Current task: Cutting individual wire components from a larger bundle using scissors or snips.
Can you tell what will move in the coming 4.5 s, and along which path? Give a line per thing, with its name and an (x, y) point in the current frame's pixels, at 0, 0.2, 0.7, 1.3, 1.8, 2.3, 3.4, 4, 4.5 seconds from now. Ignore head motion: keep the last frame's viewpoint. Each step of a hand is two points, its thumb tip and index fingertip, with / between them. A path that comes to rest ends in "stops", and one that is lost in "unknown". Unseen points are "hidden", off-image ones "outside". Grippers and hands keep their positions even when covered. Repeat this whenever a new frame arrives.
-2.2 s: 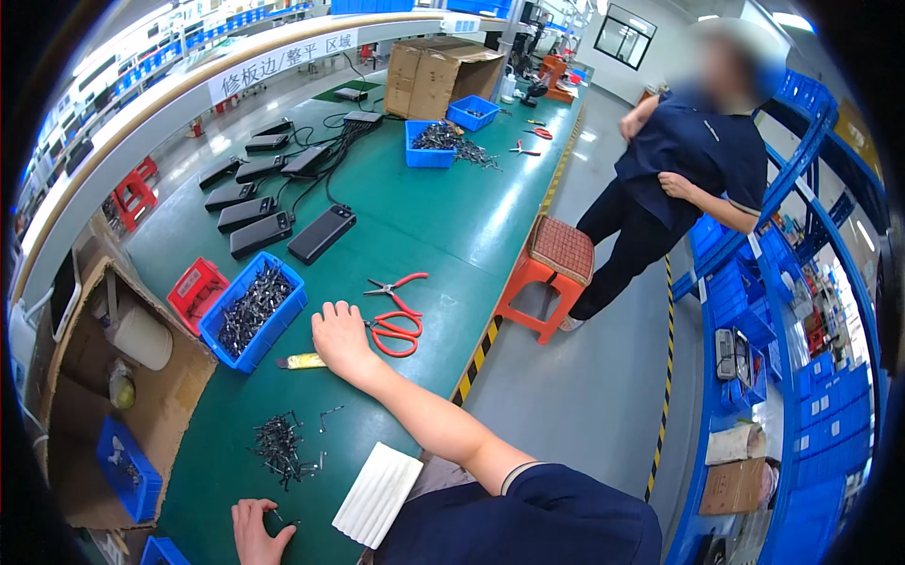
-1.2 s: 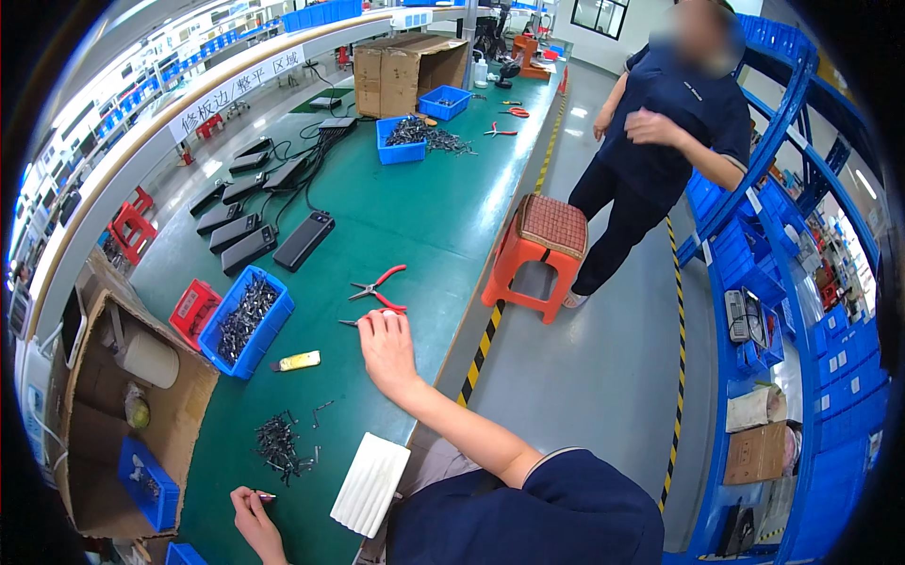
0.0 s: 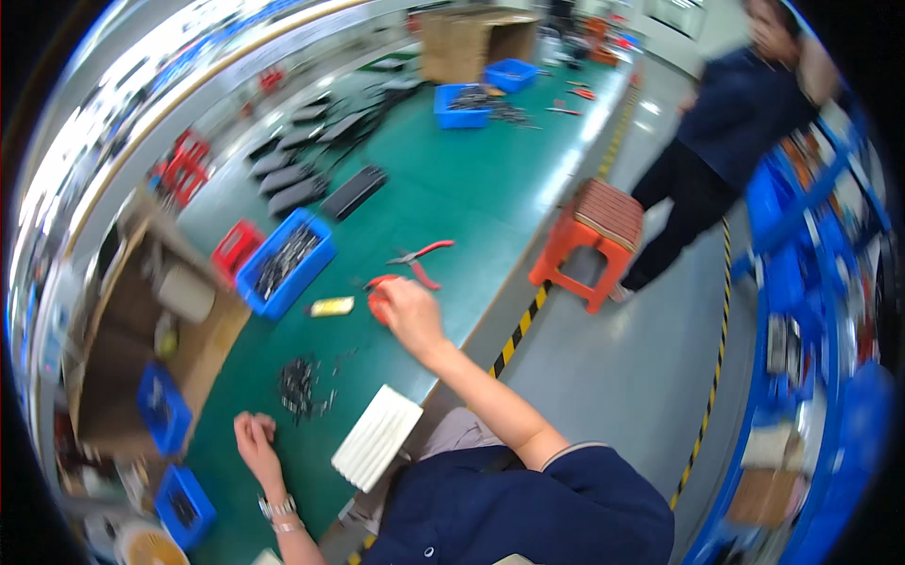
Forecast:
red-handled scissors: (378, 295) (371, 301) (303, 335) (314, 376) (315, 392) (310, 396) (323, 408) (339, 406) (337, 406)
small black bent wire piece: hidden hidden hidden hidden (286, 417) (276, 414) (257, 412) stops
left hand: (254, 420)/(257, 417) (255, 416)/(259, 413) (271, 397)/(274, 399) (281, 419)/(271, 425) (282, 420)/(278, 422) (275, 418)/(272, 413) (253, 415)/(253, 410) stops
right hand: (381, 303)/(383, 291) (371, 305)/(367, 288) (301, 342)/(296, 334) (292, 398)/(301, 405) (292, 414)/(304, 420) (277, 413)/(302, 419) (283, 424)/(321, 433) (317, 437)/(324, 431) (317, 436)/(324, 430)

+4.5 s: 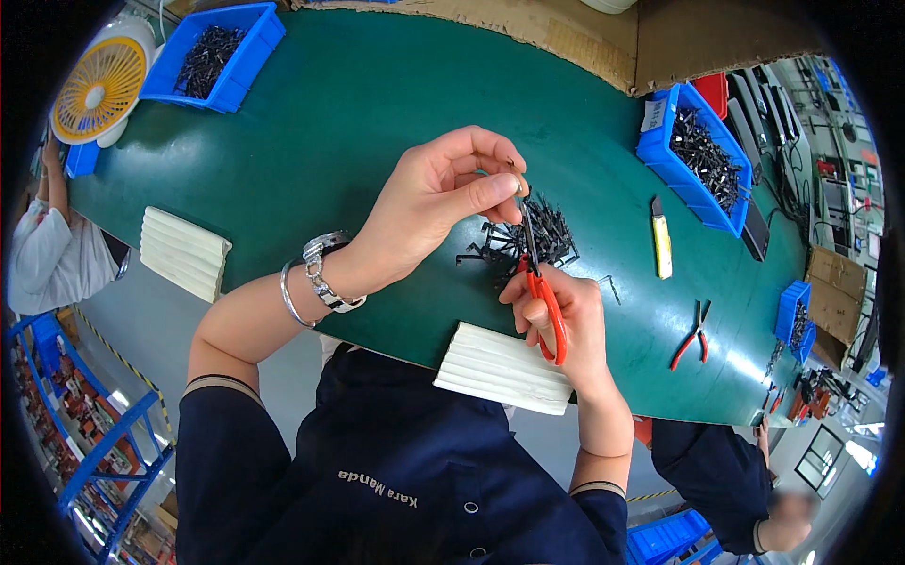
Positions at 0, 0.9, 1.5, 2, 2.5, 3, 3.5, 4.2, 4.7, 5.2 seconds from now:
red-handled scissors: (537, 284) (531, 286) (534, 282) (547, 273) (612, 221) (583, 204) (591, 182) (621, 166) (571, 263) (538, 236)
small black bent wire piece: (519, 186) (520, 200) (517, 194) (516, 193) (504, 220) (493, 199) (499, 194) (507, 188) (510, 208) (498, 215)
left hand: (513, 181)/(517, 169) (509, 193)/(515, 180) (510, 185)/(515, 174) (510, 188)/(514, 176) (495, 194)/(498, 182) (487, 173)/(491, 164) unknown
right hand: (505, 303)/(512, 303) (494, 302)/(509, 298) (505, 297)/(514, 301) (525, 273)/(521, 291) (605, 208)/(577, 225) (580, 186)/(554, 216) (583, 164)/(557, 198) (618, 138)/(580, 168) (548, 252)/(544, 244) (506, 254)/(544, 246)

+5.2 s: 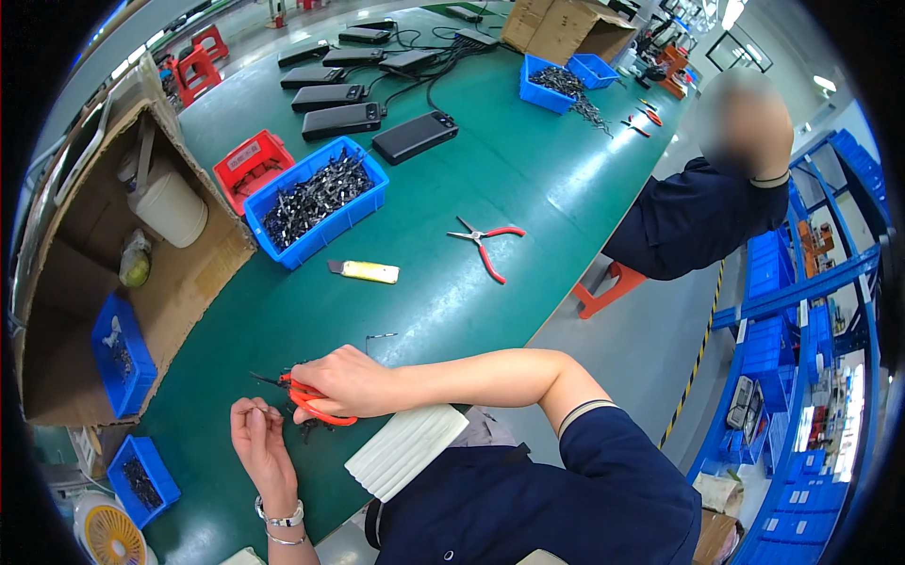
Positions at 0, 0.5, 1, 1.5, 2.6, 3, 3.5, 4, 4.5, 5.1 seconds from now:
red-handled scissors: (301, 393) (302, 401) (302, 399) (306, 401) (305, 400) (308, 404) (321, 397) (320, 418) (322, 419) (332, 412)
small black bent wire piece: (280, 411) (281, 423) (281, 418) (278, 415) (279, 416) (279, 416) (249, 407) (251, 414) stops
right hand: (299, 422)/(315, 387) (299, 426)/(317, 395) (289, 413)/(318, 404) (292, 416)/(321, 423) (290, 411)/(316, 417) (293, 416)/(316, 420) (309, 412)/(323, 419) (306, 433)/(344, 436) (308, 436)/(347, 434) (325, 431)/(344, 428)

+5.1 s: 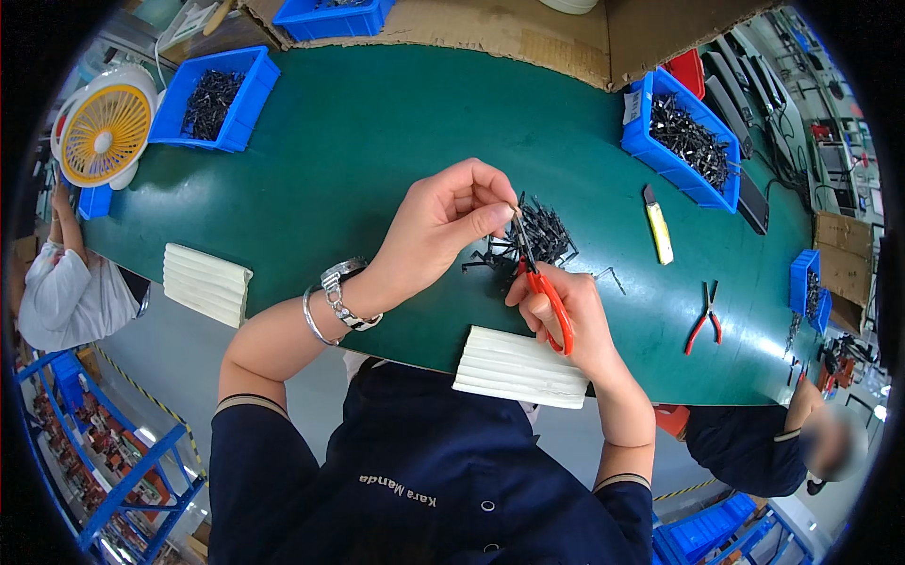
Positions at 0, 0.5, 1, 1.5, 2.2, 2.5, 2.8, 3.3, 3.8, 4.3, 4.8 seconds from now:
red-handled scissors: (539, 285) (566, 263) (615, 238) (600, 245) (530, 282) stops
small black bent wire piece: (515, 212) (513, 210) (352, 153) stops
small black bent wire piece: hidden hidden hidden (514, 254) (502, 188) (503, 188) (499, 189) (498, 190) (501, 193) stops
left hand: (507, 211)/(506, 201) (497, 193)/(499, 184) (454, 189)/(464, 180) (497, 262)/(503, 250) (495, 190)/(495, 177) (495, 193)/(498, 185) (496, 195)/(498, 188) (496, 196)/(500, 188) stops
right hand: (515, 292)/(521, 304) (548, 263)/(537, 283) (633, 230)/(576, 245) (619, 236)/(564, 256) (517, 286)/(510, 306) (514, 293)/(508, 310) (515, 295)/(508, 312) (505, 299)/(510, 309) (501, 298)/(515, 304) (501, 299)/(517, 303) (514, 292)/(514, 306)

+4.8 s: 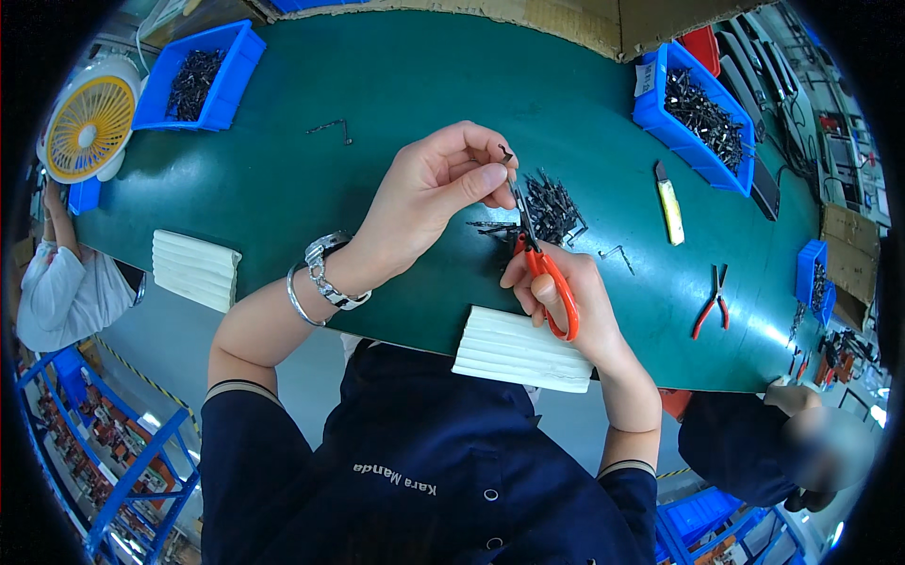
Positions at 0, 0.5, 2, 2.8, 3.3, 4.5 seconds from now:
red-handled scissors: (539, 264) (540, 262) (618, 228) (537, 266) stops
small black bent wire piece: (508, 168) (512, 173) (340, 101) stops
small black bent wire piece: hidden hidden (512, 191) (504, 174) stops
left hand: (503, 168)/(509, 162) (505, 175)/(512, 167) (507, 190)/(520, 166) (496, 160)/(499, 151) stops
right hand: (517, 272)/(517, 285) (541, 264)/(522, 291) (634, 224)/(573, 239) (520, 271)/(511, 289) (514, 276)/(512, 289) (513, 275)/(522, 295)

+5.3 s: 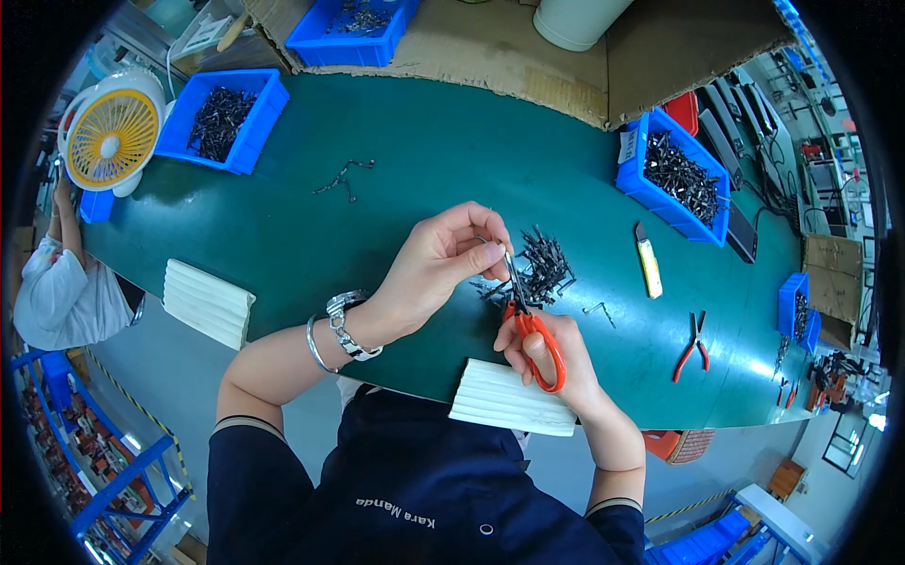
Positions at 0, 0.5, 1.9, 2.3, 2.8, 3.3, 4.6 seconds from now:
red-handled scissors: (526, 325) (525, 329) (641, 257) (638, 254) (652, 254) (595, 279) (570, 274)
left hand: (500, 251)/(500, 241) (501, 260)/(500, 252) (357, 158)/(355, 148) (499, 266)/(497, 252) (507, 284)/(509, 261) (496, 275)/(491, 265) (540, 299)/(551, 264)
right hand: (525, 328)/(506, 349) (507, 341)/(507, 347) (645, 240)/(616, 247) (643, 236)/(614, 243) (641, 236)/(638, 250) (608, 289)/(610, 290) (549, 277)/(548, 278)

